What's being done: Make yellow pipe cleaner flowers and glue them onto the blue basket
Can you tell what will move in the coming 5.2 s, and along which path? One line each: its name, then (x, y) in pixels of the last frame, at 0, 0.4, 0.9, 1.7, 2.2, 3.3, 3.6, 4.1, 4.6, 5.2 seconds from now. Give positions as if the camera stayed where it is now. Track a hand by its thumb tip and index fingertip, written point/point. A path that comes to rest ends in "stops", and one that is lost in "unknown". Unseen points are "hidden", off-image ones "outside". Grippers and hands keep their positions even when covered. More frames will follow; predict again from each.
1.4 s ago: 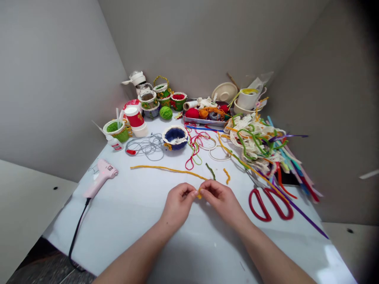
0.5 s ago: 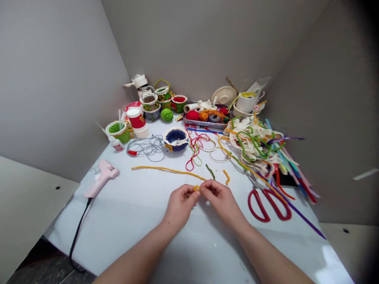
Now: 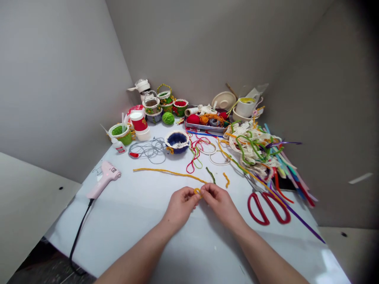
small yellow pipe cleaner heart: (198, 192) (195, 186) (192, 182) (190, 154) (188, 148) (190, 149) stops
blue basket with white rim: (177, 142) (177, 142) (177, 142) (181, 142) (185, 147) (187, 149) (187, 149) (186, 146) (189, 145) (191, 145)
left hand: (201, 195)/(198, 200) (197, 190)/(195, 193) (192, 187)/(192, 185) (180, 145)/(184, 144) (187, 143)/(189, 145) (188, 147)/(191, 146) (190, 146)/(191, 145) (189, 141)/(191, 141) (188, 142)/(194, 142) (193, 152)/(194, 145)
right hand: (201, 190)/(202, 195) (199, 187)/(198, 191) (195, 182)/(197, 188) (192, 155)/(194, 160) (192, 149)/(192, 152) (193, 151)/(192, 154) stops

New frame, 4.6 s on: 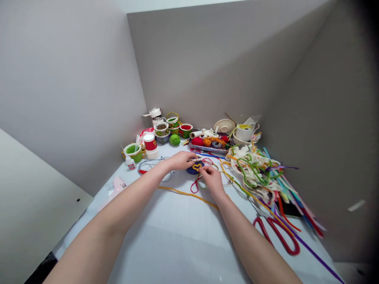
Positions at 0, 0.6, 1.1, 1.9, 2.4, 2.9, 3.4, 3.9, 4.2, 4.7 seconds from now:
small yellow pipe cleaner heart: (197, 167) (196, 168) (199, 175) (198, 176) (201, 175) (205, 173) (203, 171) (199, 172) (197, 173) (197, 174)
left hand: (193, 163)/(199, 163) (197, 172)/(198, 166) (196, 176)/(200, 168) (174, 171)/(173, 161) (181, 175)/(181, 163) (182, 176)/(183, 165) (184, 176)/(182, 163) (190, 178)/(182, 161) (190, 179)/(180, 159) (190, 178)/(178, 157)
right hand: (200, 168)/(200, 171) (199, 170)/(199, 173) (203, 174)/(206, 166) (201, 176)/(201, 176) (202, 174)/(204, 173) (206, 172)/(208, 171) (205, 171)/(206, 171) (202, 172)/(203, 172) stops

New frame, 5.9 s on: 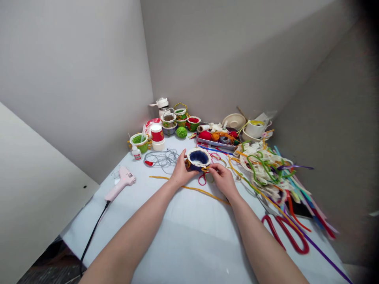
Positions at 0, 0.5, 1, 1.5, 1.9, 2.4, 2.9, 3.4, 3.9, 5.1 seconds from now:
small yellow pipe cleaner heart: (205, 170) (208, 168) (209, 168) (210, 167) (209, 168) (207, 169) (214, 164) (217, 162) (205, 165) (190, 164)
blue basket with white rim: (198, 160) (199, 160) (199, 160) (199, 160) (198, 158) (199, 159) (199, 157) (194, 149) (190, 165) (190, 166)
left hand: (199, 172)/(185, 150) (197, 172)/(187, 150) (197, 171)/(187, 150) (198, 173)/(188, 150) (190, 168)/(186, 150) (185, 169)/(187, 150) (187, 165)/(191, 150) (190, 154)/(190, 153) (187, 165)/(186, 165) (184, 162)/(192, 153)
right hand: (210, 168)/(208, 169) (212, 166)/(211, 167) (213, 166)/(211, 165) (213, 166)/(212, 165) (213, 166)/(211, 166) (211, 168)/(210, 168) (219, 163)/(217, 164) (222, 162)/(220, 163) (211, 164)/(209, 165) (195, 162)/(197, 165)

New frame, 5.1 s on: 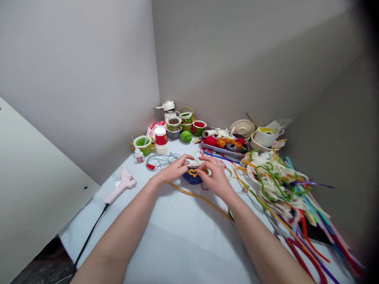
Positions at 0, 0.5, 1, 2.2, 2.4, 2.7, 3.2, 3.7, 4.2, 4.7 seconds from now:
small yellow pipe cleaner heart: (193, 172) (194, 170) (195, 171) (194, 176) (202, 169) (208, 172) (206, 173) (204, 170) stops
blue basket with white rim: (193, 174) (195, 173) (196, 172) (193, 166) (194, 165) (194, 165) (194, 165) (193, 168) (191, 173) (192, 174)
pink hot glue gun: (123, 184) (123, 184) (123, 184) (123, 184) (123, 184) (123, 183) (131, 186) (141, 190) (167, 186) (169, 185)
left hand: (187, 169)/(196, 160) (196, 176)/(198, 157) (197, 176)/(200, 158) (188, 182)/(193, 159) (152, 176)/(152, 165) (121, 193)/(117, 180) unknown
right hand: (198, 170)/(200, 173) (199, 169)/(200, 171) (205, 169)/(202, 161) (201, 175)/(198, 177) (209, 170)/(208, 172) (216, 170)/(216, 173) (213, 173)/(213, 174) (209, 169)/(210, 169) stops

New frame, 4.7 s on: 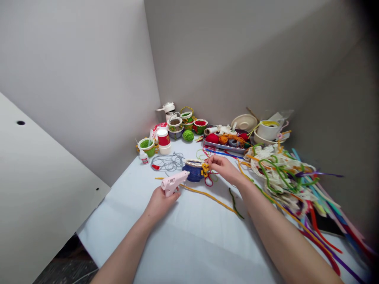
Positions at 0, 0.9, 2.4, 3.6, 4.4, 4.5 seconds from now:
small yellow pipe cleaner heart: (205, 167) (206, 167) (206, 168) (207, 170) (196, 177) (196, 177)
blue basket with white rim: (194, 171) (195, 170) (194, 171) (195, 174) (192, 178) (193, 180)
pink hot glue gun: (174, 183) (174, 183) (175, 186) (127, 186) stops
left hand: (178, 193)/(177, 192) (180, 192)/(176, 193) (178, 195)/(177, 193) (174, 178)/(175, 160) (193, 171)/(196, 172) (191, 171)/(196, 172)
right hand: (210, 167)/(210, 166) (209, 167)/(210, 167) (209, 167)/(211, 167) (209, 167)/(211, 168) (202, 173)/(204, 177) (201, 174)/(202, 178)

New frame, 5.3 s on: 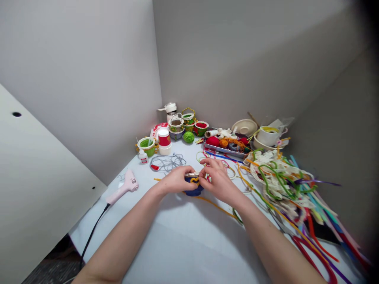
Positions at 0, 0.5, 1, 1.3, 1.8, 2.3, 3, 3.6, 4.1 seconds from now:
right hand: (202, 178)/(202, 181) (203, 181)/(203, 177) (202, 186)/(205, 183) (205, 187)/(208, 180) (205, 189)/(209, 181) (207, 190)/(212, 182) (207, 186)/(208, 187) (207, 186)/(209, 189) (207, 187)/(210, 190)

